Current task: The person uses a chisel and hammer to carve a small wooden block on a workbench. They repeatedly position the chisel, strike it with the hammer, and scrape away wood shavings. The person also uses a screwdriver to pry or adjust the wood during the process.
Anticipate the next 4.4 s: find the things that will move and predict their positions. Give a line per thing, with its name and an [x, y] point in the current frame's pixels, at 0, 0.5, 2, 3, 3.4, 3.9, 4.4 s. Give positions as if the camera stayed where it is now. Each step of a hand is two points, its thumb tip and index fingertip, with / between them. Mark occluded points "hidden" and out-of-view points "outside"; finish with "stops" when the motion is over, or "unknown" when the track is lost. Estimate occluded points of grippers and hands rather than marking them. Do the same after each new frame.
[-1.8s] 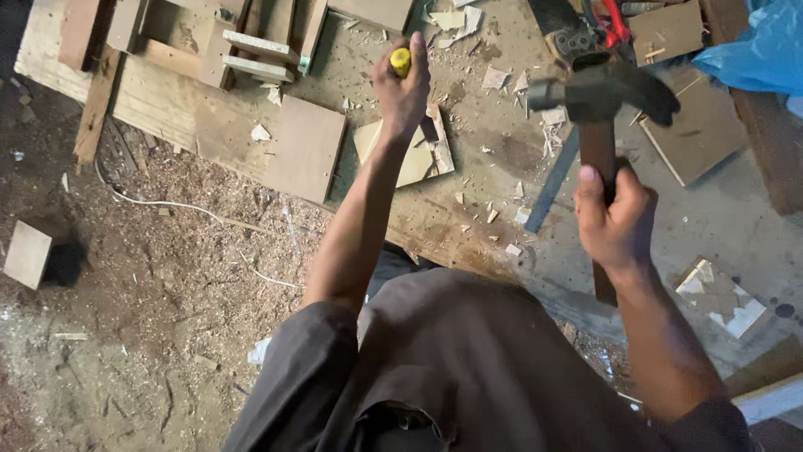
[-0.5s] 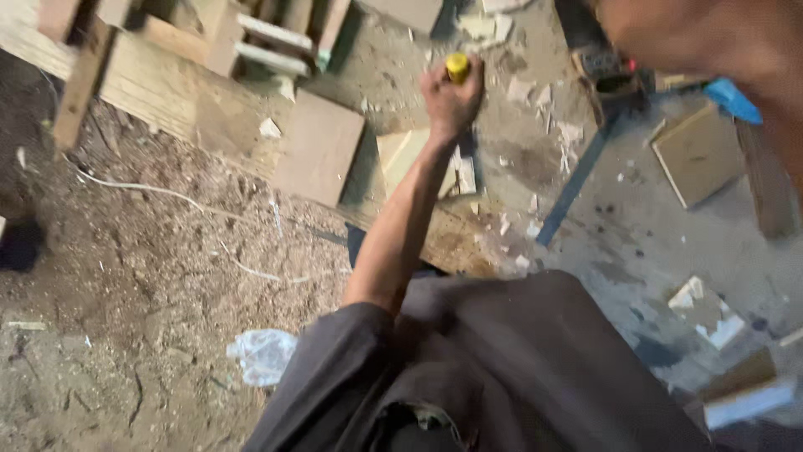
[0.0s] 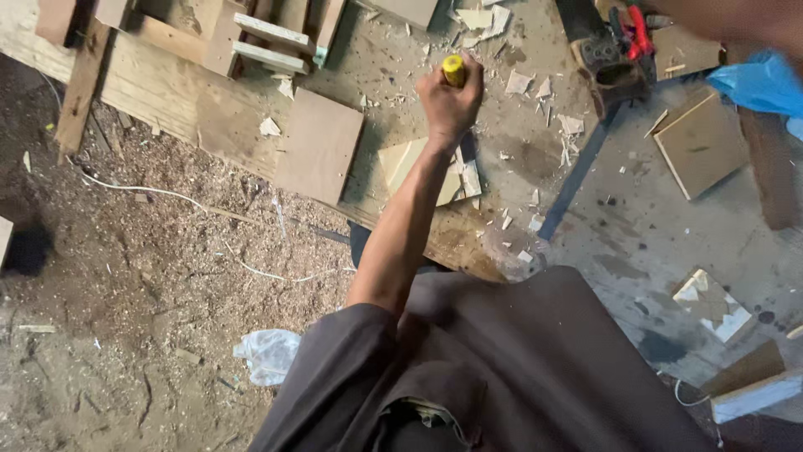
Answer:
claw hammer with wooden handle: hidden hidden [654, 174] [585, 146] [596, 164] [603, 182] [593, 199]
yellow-handled chisel: [453, 70] [466, 85] [507, 112] [455, 133] [490, 151] [493, 152] [464, 110]
left hand: [472, 58]/[469, 80] [488, 75]/[476, 90] [529, 123]/[511, 136] [478, 134]/[473, 135] [491, 163]/[498, 145] [489, 165]/[503, 144] [475, 131]/[476, 111]

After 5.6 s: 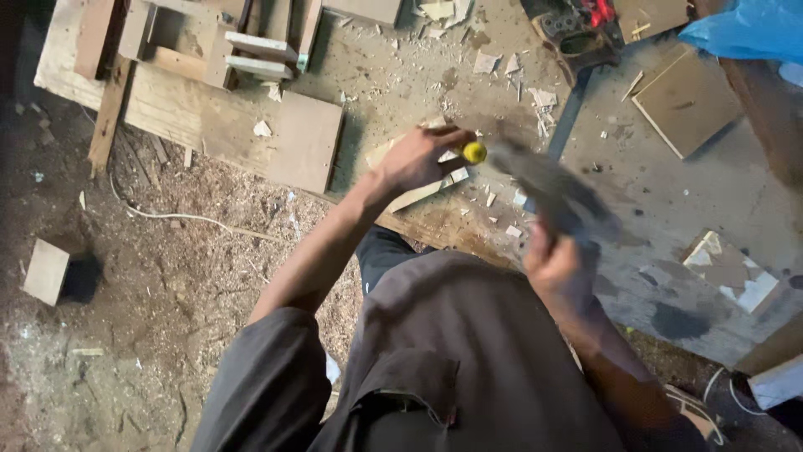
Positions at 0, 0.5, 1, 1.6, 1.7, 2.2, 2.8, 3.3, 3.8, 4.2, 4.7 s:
claw hammer with wooden handle: [550, 198] [566, 180] [547, 185] [537, 180] [573, 189] [570, 179] [573, 190] [620, 181] [593, 181] [573, 180] [564, 179]
yellow-handled chisel: [472, 153] [404, 97] [439, 128] [453, 140] [459, 139] [410, 93] [452, 125] [464, 137] [402, 89] [431, 118] [450, 134]
left hand: [466, 160]/[470, 136] [419, 106]/[414, 94] [450, 139]/[444, 117] [455, 148]/[458, 121] [458, 155]/[460, 129] [419, 99]/[417, 89] [460, 142]/[456, 116] [462, 154]/[465, 125] [404, 86]/[401, 77] [440, 130]/[435, 117] [458, 146]/[456, 122]
right hand: [534, 220]/[558, 218] [556, 215]/[567, 225] [541, 213]/[558, 223] [531, 211]/[551, 207] [538, 211]/[562, 205] [555, 212]/[567, 222] [555, 227]/[573, 233] [551, 219]/[567, 208] [576, 218]/[592, 230] [562, 216]/[578, 226] [555, 219]/[571, 217]

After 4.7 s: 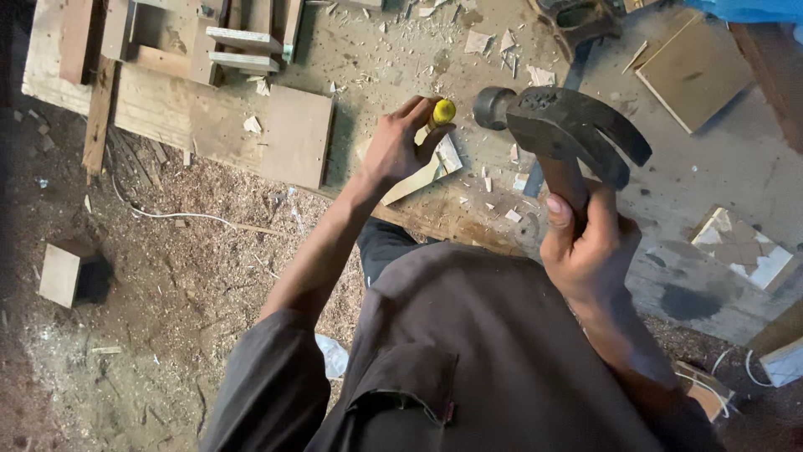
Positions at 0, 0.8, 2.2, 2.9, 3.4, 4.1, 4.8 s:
claw hammer with wooden handle: [561, 157] [556, 148] [622, 68] [634, 108] [585, 120] [522, 89] [660, 76]
yellow-handled chisel: [442, 116] [435, 107] [437, 100] [395, 90] [422, 110] [439, 111] [399, 105]
left hand: [450, 128]/[447, 103] [433, 116]/[433, 94] [444, 118]/[437, 99] [401, 98]/[397, 78] [433, 123]/[424, 109] [446, 127]/[440, 105] [407, 111]/[400, 92]
right hand: [552, 200]/[570, 196] [548, 176]/[568, 180] [583, 133]/[598, 132] [614, 139]/[612, 167] [575, 163]/[584, 181] [542, 134]/[559, 124] [637, 112]/[624, 135]

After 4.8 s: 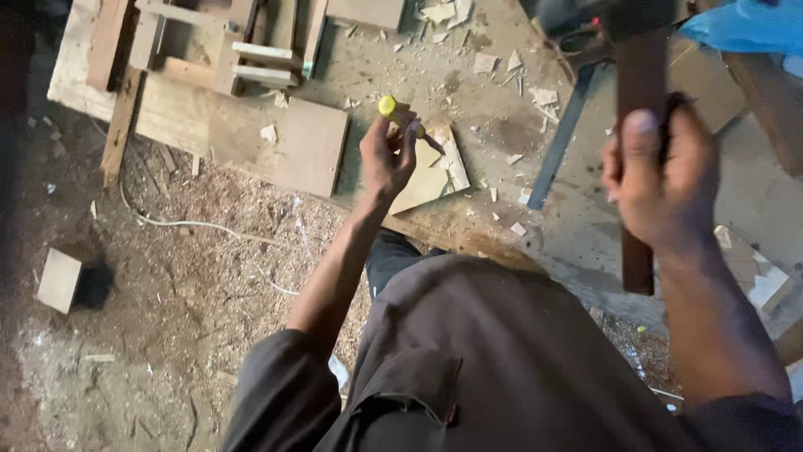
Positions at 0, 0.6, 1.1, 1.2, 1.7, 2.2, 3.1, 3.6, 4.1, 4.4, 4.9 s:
claw hammer with wooden handle: [641, 88] [534, 104] [522, 117] [499, 137] [510, 151] [575, 163] [545, 196] [545, 198] [547, 191] [552, 180] [594, 121]
yellow-handled chisel: [405, 122] [421, 134] [441, 138] [437, 141] [445, 133] [357, 140] [500, 247] [415, 176] [446, 161] [451, 147] [456, 148]
left hand: [412, 128]/[407, 110] [433, 147]/[425, 135] [446, 150]/[441, 131] [445, 151]/[443, 131] [451, 144]/[444, 118] [354, 136]/[346, 128] [480, 246]/[503, 223] [428, 180]/[422, 162] [450, 172]/[447, 148] [455, 165]/[450, 135] [459, 165]/[458, 136]
right hand: [622, 118]/[613, 141] [545, 148]/[562, 163] [529, 157]/[544, 153] [522, 159]/[539, 153] [536, 170]/[559, 159] [582, 193]/[589, 207] [535, 203]/[537, 213] [537, 206]/[538, 216] [537, 205]/[540, 208] [542, 198]/[549, 204] [595, 172]/[610, 168]

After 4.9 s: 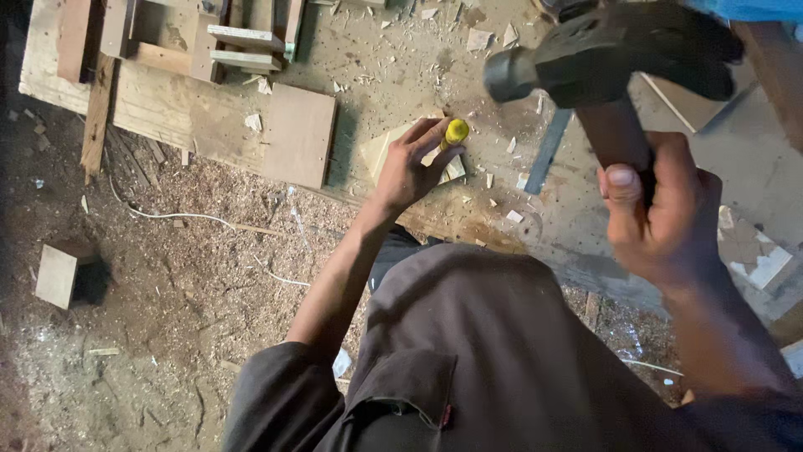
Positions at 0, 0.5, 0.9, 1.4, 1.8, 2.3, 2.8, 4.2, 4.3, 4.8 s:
claw hammer with wooden handle: [609, 110] [626, 94] [616, 82] [577, 125] [578, 146] [576, 140] [560, 145] [596, 89] [590, 97] [510, 131]
yellow-handled chisel: [455, 133] [459, 136] [456, 136] [390, 150] [372, 150] [389, 157] [402, 171] [440, 131] [442, 132] [449, 128]
left hand: [459, 151]/[457, 120] [460, 154]/[456, 123] [459, 155]/[458, 125] [389, 160]/[384, 143] [358, 158]/[348, 146] [391, 163]/[385, 147] [407, 178]/[398, 159] [442, 152]/[438, 124] [444, 149]/[440, 121] [449, 146]/[447, 118]
right hand: [606, 167]/[623, 162] [607, 154]/[626, 138] [618, 142]/[639, 129] [586, 166]/[604, 168] [586, 180]/[603, 189] [582, 175]/[600, 182] [572, 178]/[589, 183] [587, 156]/[618, 149] [565, 160]/[593, 144] [547, 166]/[572, 157]

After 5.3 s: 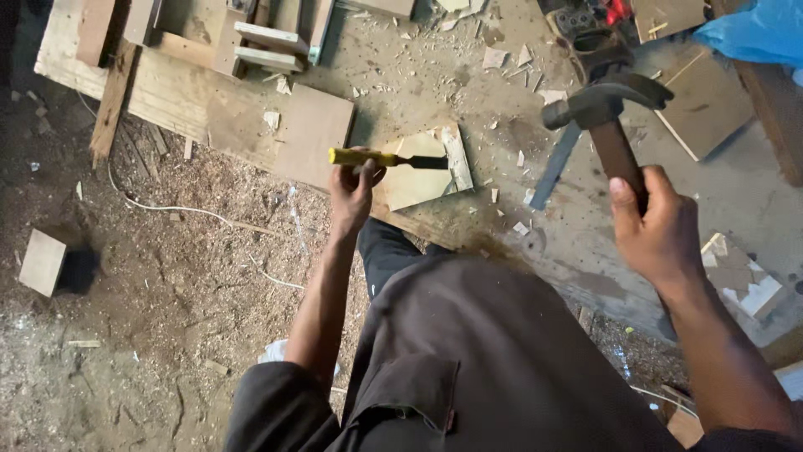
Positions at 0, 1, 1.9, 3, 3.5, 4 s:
claw hammer with wooden handle: [610, 143] [578, 154] [541, 140] [503, 94] [499, 112] [514, 95]
yellow-handled chisel: [383, 159] [430, 120] [429, 113] [434, 111] [440, 118] [430, 121]
left hand: [370, 162]/[366, 148] [432, 134]/[427, 110] [431, 128]/[428, 109] [436, 132]/[432, 108] [442, 135]/[440, 115] [432, 135]/[433, 121]
right hand: [608, 181]/[625, 190] [588, 190]/[606, 196] [554, 176]/[570, 172] [521, 130]/[542, 122] [523, 139]/[545, 116] [541, 137]/[561, 111]

